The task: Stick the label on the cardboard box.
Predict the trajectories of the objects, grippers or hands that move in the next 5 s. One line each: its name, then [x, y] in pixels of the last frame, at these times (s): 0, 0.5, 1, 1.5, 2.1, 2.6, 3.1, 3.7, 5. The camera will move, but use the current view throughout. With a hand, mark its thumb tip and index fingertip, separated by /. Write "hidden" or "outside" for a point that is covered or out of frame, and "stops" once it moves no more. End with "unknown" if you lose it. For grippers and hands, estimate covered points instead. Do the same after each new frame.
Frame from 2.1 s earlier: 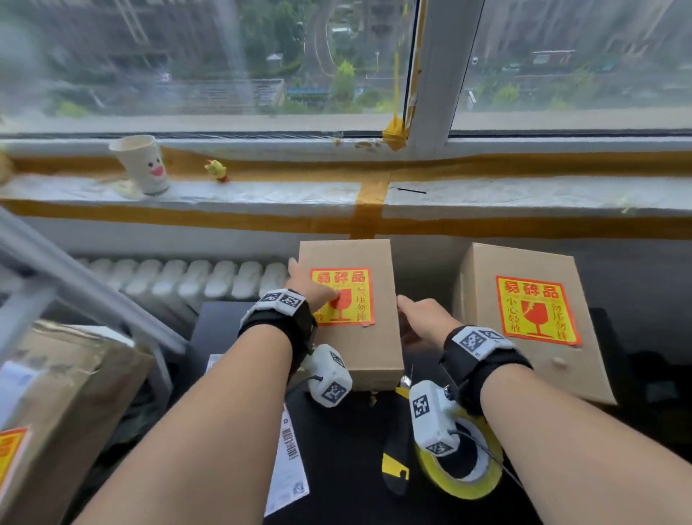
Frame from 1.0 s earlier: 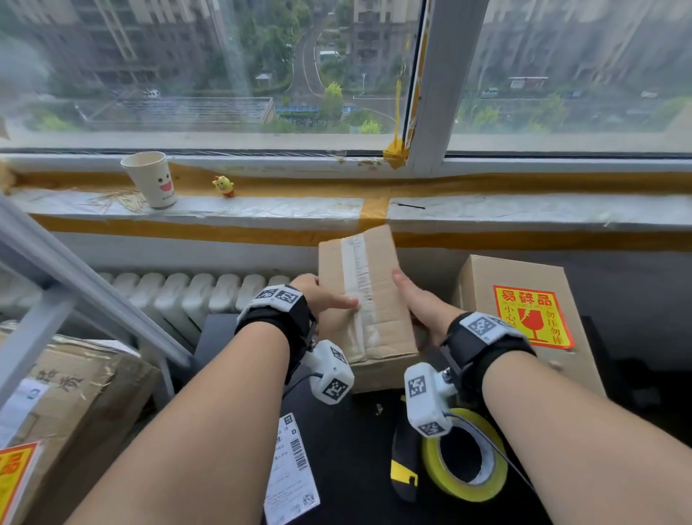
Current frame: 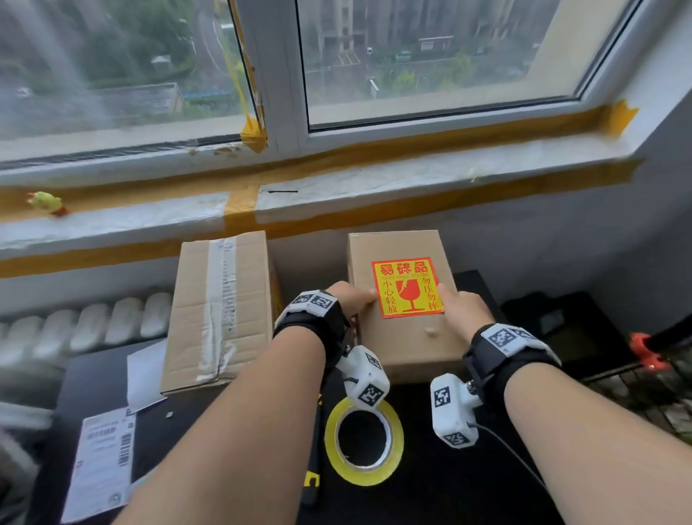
cardboard box with clear tape: [405, 303] [395, 283] [378, 287] [382, 292] [403, 276] stops
white shipping label: [101, 463] [101, 463] [101, 463] [101, 463] [101, 463] [101, 463] [160, 522] [114, 477] [63, 426]
left hand: [379, 289]/[367, 303] [346, 283]/[361, 267] [362, 278]/[345, 272] [324, 278]/[334, 278] [104, 333]/[124, 319] [63, 446]/[66, 433] [121, 472]/[116, 465] [107, 441]/[101, 446] [59, 342]/[63, 356]
right hand: [442, 284]/[443, 305] [441, 281]/[428, 301] [414, 255]/[402, 285] [408, 255]/[400, 259] [204, 286]/[199, 271] [110, 394]/[107, 390] [168, 484]/[167, 443] [129, 415]/[118, 425] [122, 324]/[97, 334]

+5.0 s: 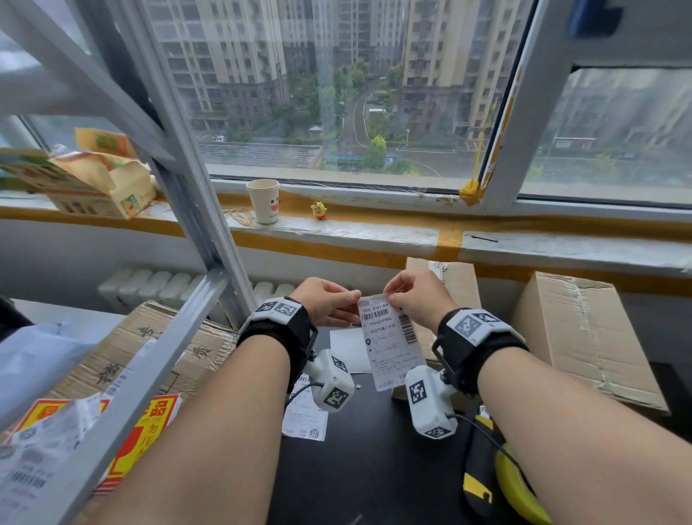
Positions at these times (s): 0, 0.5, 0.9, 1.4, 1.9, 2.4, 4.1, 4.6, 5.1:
white shipping label: [390, 341] [403, 339] [412, 337] [414, 333] [414, 332] [396, 330] [380, 295] [432, 287] [428, 314]
white label backing sheet: hidden hidden hidden hidden hidden hidden [382, 324] [371, 356] [362, 383]
left hand: [362, 294]/[361, 304] [368, 306]/[368, 307] [376, 304]/[379, 306] [383, 296]/[381, 301] [377, 302]/[378, 296] [377, 295]/[371, 283] [354, 300]/[356, 294] unknown
right hand: [390, 297]/[383, 296] [391, 300]/[391, 293] [381, 305]/[385, 301] [383, 303]/[387, 298] [382, 301]/[386, 294] [379, 299]/[378, 286] [409, 303]/[415, 282] [473, 278]/[466, 274] [438, 287]/[437, 275]

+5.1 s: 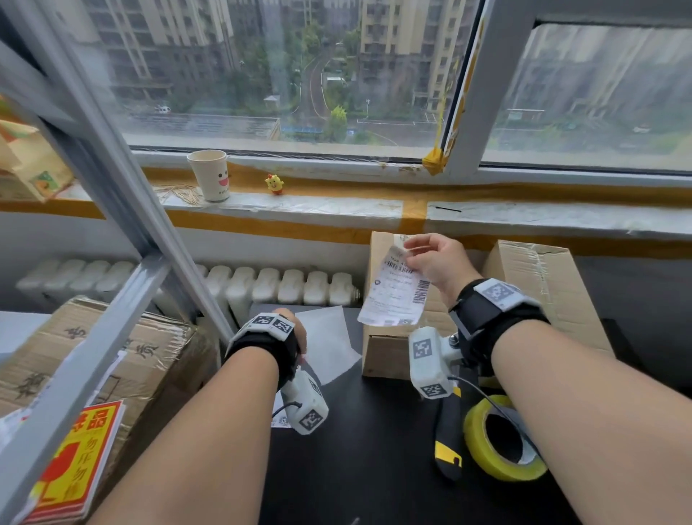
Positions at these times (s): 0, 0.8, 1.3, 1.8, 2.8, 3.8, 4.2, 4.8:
white shipping label: [396, 290] [419, 264] [413, 272] [411, 275] [411, 281] [407, 270] stops
white shipping label: [280, 411] [280, 411] [280, 411] [280, 411] [280, 411] [280, 411] [279, 386] [268, 367]
left hand: [305, 356]/[297, 355] [401, 265]/[396, 268] [396, 275]/[387, 268] [396, 278]/[388, 270] [394, 309]/[386, 255] [247, 366]/[248, 351] [279, 380]/[268, 348] [251, 349]/[254, 345]
right hand: [405, 262]/[403, 249] [426, 258]/[432, 236] [418, 267]/[429, 256] [412, 269]/[418, 264] [424, 309]/[426, 262] [295, 357]/[292, 357] [322, 378]/[315, 375] [313, 375]/[317, 370]

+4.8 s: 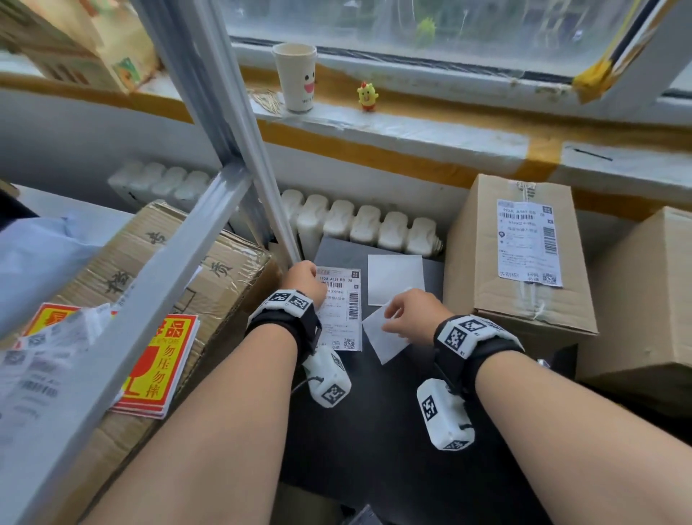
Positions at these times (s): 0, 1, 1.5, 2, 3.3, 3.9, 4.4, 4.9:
white shipping label: [338, 308] [422, 221] [447, 213] [438, 213] [405, 206] [391, 225] [358, 225] [326, 220]
white label backing sheet: hidden hidden hidden hidden [427, 207] [418, 226] [435, 225] [421, 267]
left hand: [320, 285]/[322, 281] [393, 211]/[384, 193] [443, 220]/[436, 215] [427, 208]/[430, 208] [387, 203]/[391, 206] [368, 212]/[372, 219] [309, 215]/[314, 225] [318, 210]/[320, 214]
right hand: [382, 326]/[386, 320] [431, 248]/[434, 251] [446, 227]/[440, 223] [437, 219]/[430, 215] [445, 225]/[439, 227] [427, 235]/[430, 226] [479, 221]/[476, 223] [440, 244]/[433, 244]

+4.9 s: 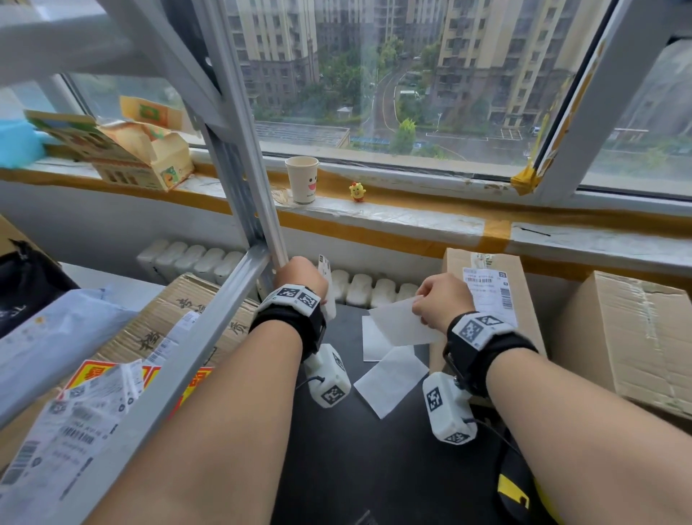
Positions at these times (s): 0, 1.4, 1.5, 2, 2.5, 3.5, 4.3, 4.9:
white shipping label: [327, 287] [441, 260] [466, 255] [585, 250] [678, 304] [654, 336] [644, 338] [639, 341]
white label backing sheet: [403, 323] [403, 354] stops
left hand: [320, 279]/[321, 282] [451, 277]/[446, 279] [453, 265]/[450, 266] [552, 246]/[550, 250] [649, 303]/[644, 304] [631, 332]/[629, 323] [627, 333]/[618, 273] [623, 322]/[625, 296]
right hand: [418, 304]/[413, 305] [456, 264]/[451, 269] [479, 259]/[476, 264] [603, 254]/[602, 258] outside [676, 341]/[677, 347] [667, 335]/[659, 312] [647, 335]/[656, 303]

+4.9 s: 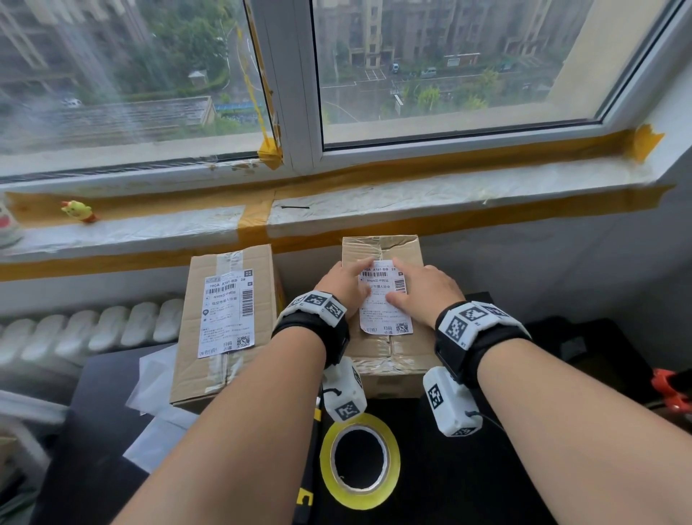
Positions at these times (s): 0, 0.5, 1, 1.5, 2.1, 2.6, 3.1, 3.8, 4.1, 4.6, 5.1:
cardboard box with white tape: [227, 322] [227, 322] [227, 322] [242, 328] [262, 325] [258, 337] stops
cardboard box with clear tape: [386, 317] [386, 317] [386, 317] [377, 316] [358, 310] [355, 322] stops
white shipping label: [384, 298] [383, 298] [359, 289] stops
black and yellow utility knife: [309, 465] [309, 465] [309, 465] [309, 465] [309, 465] [309, 465] [309, 465] [301, 508] [284, 492] [252, 489] [237, 460]
left hand: [368, 285]/[371, 255] [376, 333]/[363, 265] [352, 321]/[354, 270] [232, 311]/[193, 301] [245, 309]/[227, 319] [187, 373]/[197, 369] [182, 466]/[178, 474] [176, 494]/[179, 498] [169, 492]/[168, 496] [165, 479]/[165, 483] [162, 483]/[166, 485]
right hand: [386, 291]/[396, 254] [391, 327]/[401, 273] [407, 312]/[411, 270] [392, 300]/[395, 286] [368, 299]/[380, 288] [345, 352]/[345, 359] [280, 460]/[293, 433] [288, 481]/[314, 426] [291, 496]/[280, 503] [245, 472]/[244, 503] [241, 473]/[240, 465]

